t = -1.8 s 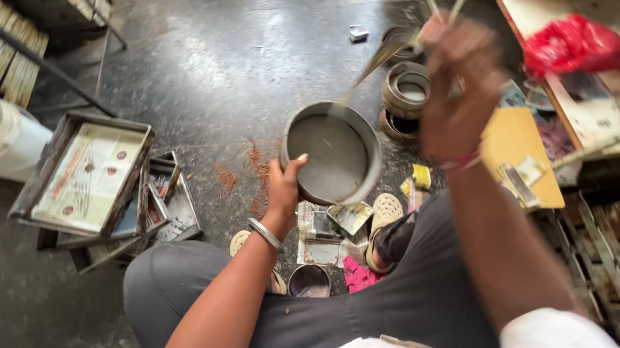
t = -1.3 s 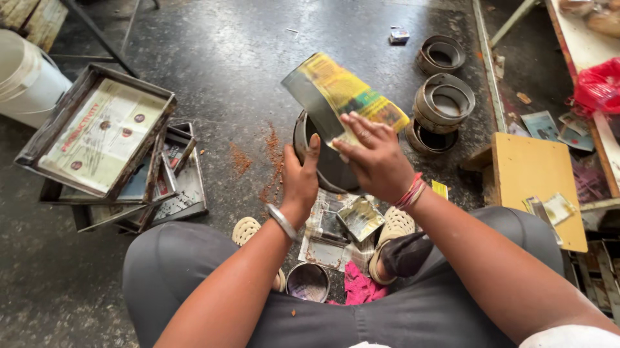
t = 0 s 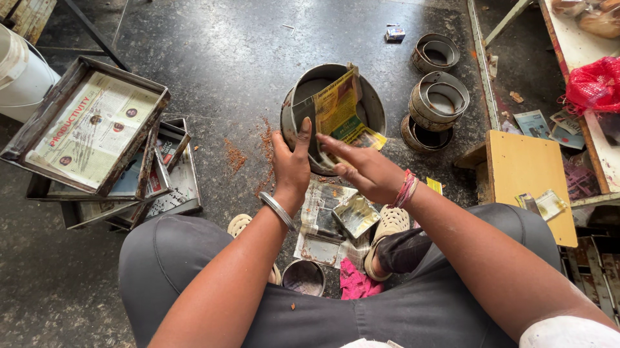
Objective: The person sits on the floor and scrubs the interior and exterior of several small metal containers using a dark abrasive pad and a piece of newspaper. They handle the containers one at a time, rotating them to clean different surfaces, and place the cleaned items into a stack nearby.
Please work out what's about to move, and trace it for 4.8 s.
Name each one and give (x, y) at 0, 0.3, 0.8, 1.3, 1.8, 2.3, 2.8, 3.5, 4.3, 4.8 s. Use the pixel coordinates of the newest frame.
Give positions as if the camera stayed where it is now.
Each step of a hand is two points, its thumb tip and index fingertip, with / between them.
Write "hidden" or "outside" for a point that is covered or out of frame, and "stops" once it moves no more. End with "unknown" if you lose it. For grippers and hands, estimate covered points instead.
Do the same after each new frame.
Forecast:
large round metal tin: (333, 118) (346, 128) (356, 139) (353, 139) (355, 142) (354, 148) (352, 150) (251, 90) (277, 95) (327, 129)
yellow newspaper piece: (337, 114) (346, 133) (350, 139) (354, 142) (354, 138) (354, 138) (350, 151) (253, 93) (280, 93) (330, 130)
left hand: (305, 124)/(297, 128) (320, 127)/(311, 131) (331, 134)/(320, 134) (332, 135)/(319, 131) (334, 136)/(317, 130) (330, 136)/(317, 132) (331, 136)/(316, 133) (219, 90)/(205, 88) (233, 97)/(226, 82) (292, 117)/(285, 114)
right hand: (336, 169)/(322, 137) (350, 150)/(346, 123) (357, 168)/(365, 117) (368, 140)/(375, 119) (366, 172)/(345, 170) (365, 192)/(338, 190) (367, 135)/(409, 140) (326, 186)/(321, 141) (406, 102)/(407, 129) (370, 127)/(379, 147)

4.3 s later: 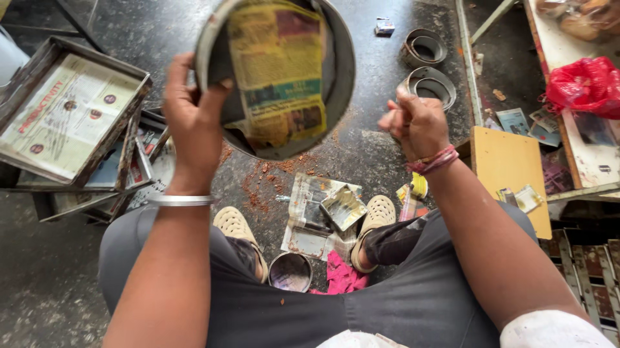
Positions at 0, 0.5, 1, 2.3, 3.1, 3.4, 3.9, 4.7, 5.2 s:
large round metal tin: (275, 75) (324, 114) (274, 93) (281, 84) (291, 87) (295, 89) (288, 99) (279, 121) (268, 125)
yellow newspaper piece: (278, 73) (327, 116) (277, 98) (282, 86) (291, 88) (295, 93) (288, 104) (278, 123) (267, 129)
left hand: (229, 75)/(221, 59) (289, 101)/(280, 98) (224, 88)/(226, 84) (253, 91)/(226, 65) (266, 95)/(237, 65) (272, 100)/(244, 68) (265, 101)/(241, 71) (259, 101)/(237, 81) (242, 99)/(225, 88)
right hand: (403, 90)/(403, 118) (368, 113)/(375, 135) (331, 155)/(316, 113) (310, 189)/(294, 143) (316, 181)/(306, 132) (289, 207)/(278, 150) (335, 155)/(319, 118) (347, 174)/(319, 124) (327, 171)/(318, 118)

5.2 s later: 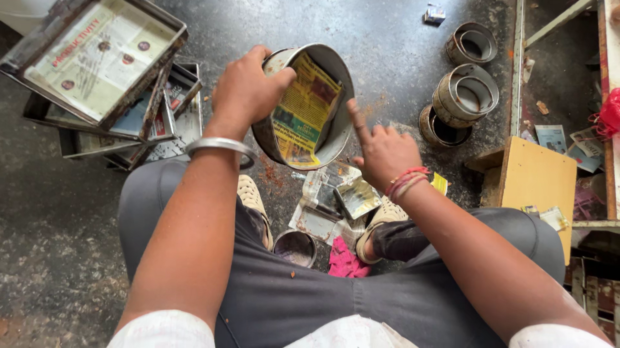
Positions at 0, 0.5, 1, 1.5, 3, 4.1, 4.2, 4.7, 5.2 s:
large round metal tin: (305, 106) (292, 115) (292, 110) (291, 117) (323, 92) (346, 133) (325, 119) (199, 152) (142, 180)
yellow newspaper piece: (304, 110) (293, 117) (294, 110) (290, 119) (326, 96) (351, 131) (331, 118) (205, 153) (146, 178)
left hand: (286, 75)/(269, 61) (280, 79)/(261, 60) (282, 79)/(264, 57) (289, 86)/(270, 57) (283, 64)/(289, 50) (76, 22)/(102, 5) (52, 36)/(53, 10) (234, 8)/outside outside
right hand: (355, 163)/(355, 107) (354, 163)/(348, 111) (350, 180)/(335, 128) (349, 162)/(350, 112) (393, 103)/(369, 110) (387, 126)/(402, 116) (376, 108)/(383, 107) (250, 159)/(254, 156) (236, 149)/(240, 148)

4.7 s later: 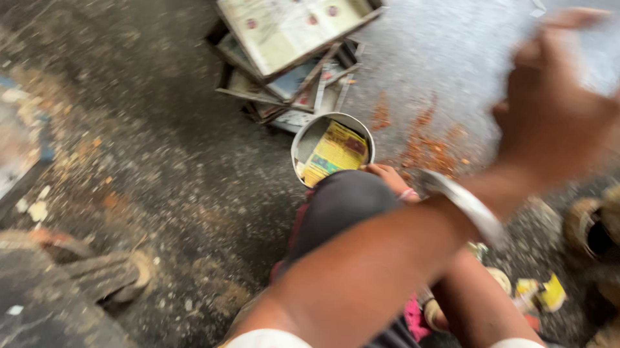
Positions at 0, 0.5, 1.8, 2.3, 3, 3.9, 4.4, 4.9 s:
large round metal tin: (332, 150) (278, 152) stops
yellow newspaper piece: (336, 153) (280, 152) stops
small round metal tin: hidden hidden outside outside (546, 227) (571, 243) (571, 230) (572, 245)
left hand: (546, 72)/(513, 44) outside (511, 162)/(502, 110) (545, 184)/(533, 143) (512, 225)/(560, 183) (567, 220)/(536, 217) (589, 212)/(543, 212) (589, 227)/(540, 225)
right hand: (367, 176)/(369, 174) (359, 160)/(360, 159) outside outside (579, 265)/(568, 256) (586, 261)/(615, 228) (579, 252)/(582, 210) (567, 259)/(565, 228)

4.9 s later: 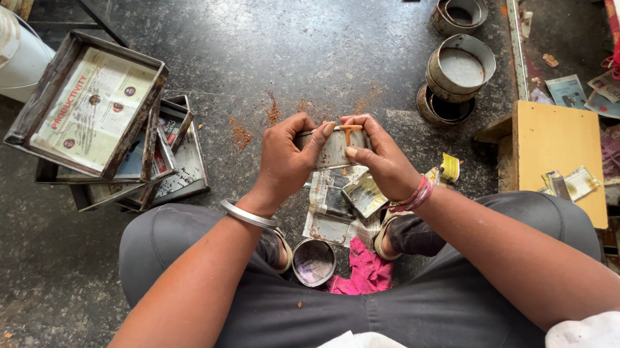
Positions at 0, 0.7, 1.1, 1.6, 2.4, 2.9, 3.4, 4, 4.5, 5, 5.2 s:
small round metal tin: (332, 146) (333, 150) (335, 148) (336, 156) (308, 118) (336, 109) (301, 127) (292, 119) (310, 115) (342, 123) (330, 111)
flat metal scraper: (328, 229) (328, 229) (328, 229) (328, 229) (328, 229) (328, 229) (328, 229) (321, 223) (370, 76) (358, 118) (351, 111)
left hand: (333, 125)/(314, 145) (336, 130)/(317, 146) (336, 128)/(318, 144) (335, 132)/(321, 147) (338, 158)/(331, 135) (319, 107)/(289, 66) (294, 114)/(262, 93) (291, 109)/(248, 74) (285, 95)/(280, 96) (343, 126)/(316, 114) (336, 117)/(290, 85)
right hand: (353, 152)/(344, 129) (357, 146)/(346, 129) (362, 141)/(344, 129) (349, 136)/(335, 137) (362, 126)/(367, 91) (363, 120)/(377, 88) (329, 210)/(325, 200) (331, 224)/(329, 207) (379, 62)/(377, 69) (367, 102)/(370, 91) (364, 96)/(369, 80)

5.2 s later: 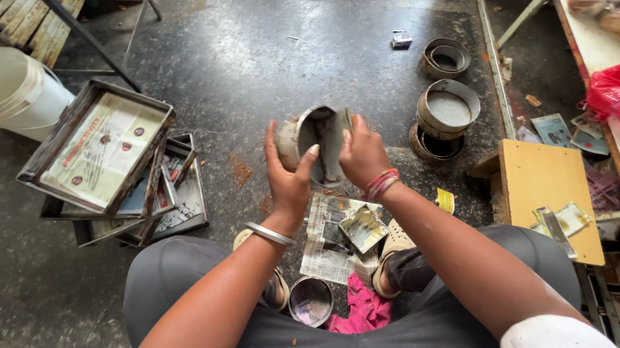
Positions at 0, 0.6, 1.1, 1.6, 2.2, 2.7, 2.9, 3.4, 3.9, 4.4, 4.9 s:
small round metal tin: (312, 145) (312, 156) (312, 159) (317, 165) (307, 153) (313, 156) (314, 154) (312, 164) (315, 157) (311, 191) (326, 160)
flat metal scraper: (335, 145) (314, 132) (318, 134) (322, 143) (317, 135) (317, 134) (308, 134) (307, 142) (306, 140) (286, 187) (314, 156)
left hand: (317, 150)/(276, 122) (299, 157)/(295, 124) (299, 155)/(293, 128) (308, 166)/(297, 134) (292, 153)/(284, 126) (297, 154)/(290, 124) (294, 150)/(295, 122) (289, 143)/(297, 123) (261, 118)/(301, 116) (304, 155)/(324, 148) (293, 134)/(307, 122)
right hand: (346, 131)/(351, 117) (323, 141)/(320, 120) (326, 150)/(326, 123) (326, 146)/(328, 127) (329, 154)/(332, 131) (330, 154)/(327, 133) (323, 147)/(324, 134) (320, 150)/(322, 144) (317, 151)/(320, 141) (307, 189)/(313, 181) (330, 157)/(332, 142)

